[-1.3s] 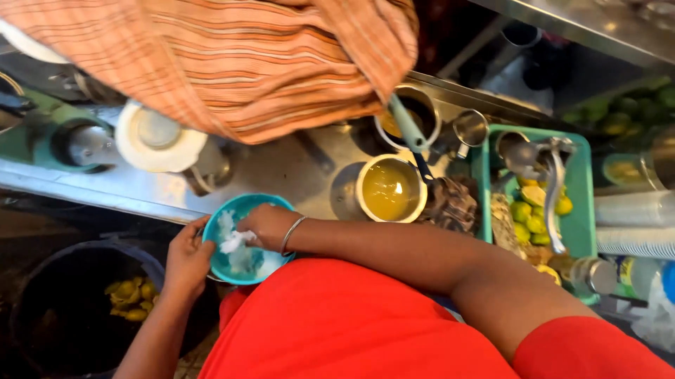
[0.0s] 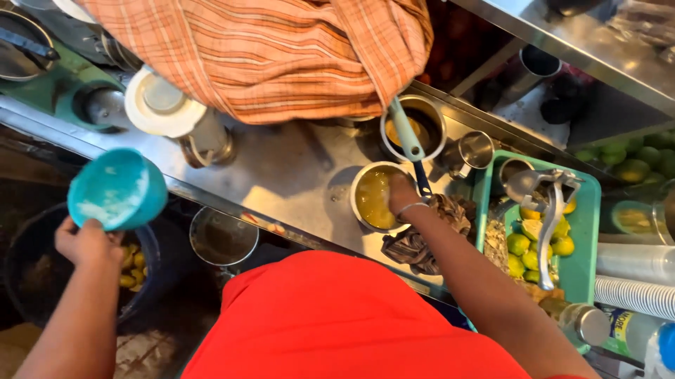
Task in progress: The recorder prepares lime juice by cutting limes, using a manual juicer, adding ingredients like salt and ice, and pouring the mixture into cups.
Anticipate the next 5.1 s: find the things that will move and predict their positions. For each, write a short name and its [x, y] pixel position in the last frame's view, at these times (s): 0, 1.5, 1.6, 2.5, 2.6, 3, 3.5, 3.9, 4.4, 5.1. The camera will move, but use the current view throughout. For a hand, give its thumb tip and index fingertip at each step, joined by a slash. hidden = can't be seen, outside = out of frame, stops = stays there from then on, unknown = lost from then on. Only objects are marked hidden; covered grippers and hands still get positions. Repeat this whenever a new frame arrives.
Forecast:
teal plastic bowl: [116, 189] hidden hidden [198, 150] stops
steel pot: [382, 197] [389, 219] [396, 224] [471, 172] [473, 169] [495, 161] [516, 173] [486, 159] [486, 141] [497, 136]
black-handled strainer: [409, 132] [409, 129] [406, 130] [408, 208] [409, 206] [414, 199] [416, 197] [418, 197] [412, 189] [413, 195]
left hand: [102, 216]/[82, 208] [423, 162]/[399, 153] [415, 160]/[395, 151] [378, 240]/[374, 237] [379, 241]/[375, 238] [385, 241]/[381, 238] stops
right hand: [389, 192]/[390, 183] [409, 232]/[403, 232] [420, 240]/[413, 241] [502, 189]/[523, 149] [504, 191]/[529, 149] [524, 189]/[566, 149] [545, 195]/[594, 171] [518, 183]/[551, 149] [509, 167]/[507, 161] [513, 165]/[511, 159]

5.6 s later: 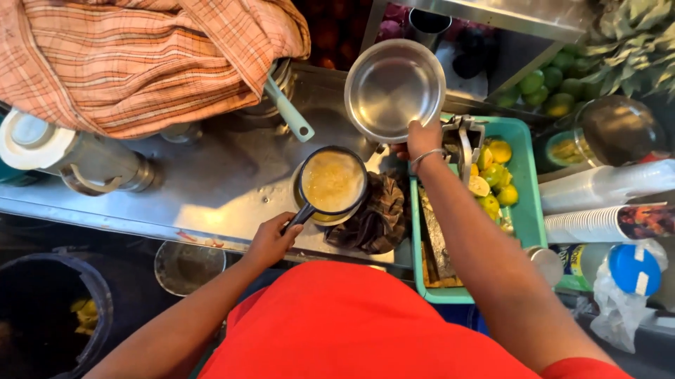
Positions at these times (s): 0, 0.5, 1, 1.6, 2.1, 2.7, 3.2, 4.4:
steel pot: [394, 91] [387, 102] [383, 104] [378, 114] [389, 101] [360, 128] [325, 106] [325, 106]
black-handled strainer: [332, 181] [334, 178] [329, 175] [326, 176] [322, 179] [352, 132] [323, 109] [323, 109]
left hand: [302, 225]/[303, 220] [304, 224]/[302, 220] [299, 227]/[299, 220] [297, 226]/[297, 219] [294, 226]/[296, 218] [311, 175]/[318, 165] [277, 221]/[279, 217] [306, 198]/[298, 190]
right hand: [410, 123]/[413, 117] [409, 127]/[410, 124] [411, 127]/[414, 123] [409, 131]/[413, 126] [411, 130]/[416, 124] [384, 146]/[381, 142] [342, 138]/[352, 134] unknown

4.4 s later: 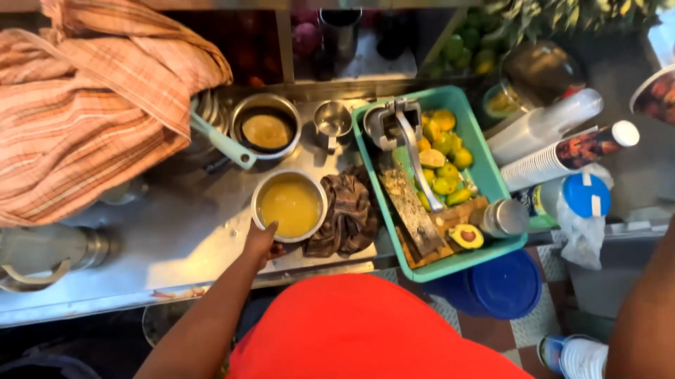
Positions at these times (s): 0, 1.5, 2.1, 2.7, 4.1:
steel pot: [289, 205] [300, 115] [302, 111] [309, 111] [269, 216]
printed paper cup: hidden [332, 201] [331, 199] [335, 201] [550, 129]
left hand: [276, 221]/[267, 215] [265, 162]/[210, 110] [264, 159]/[208, 110] [266, 160]/[216, 112] [259, 246]/[250, 232]

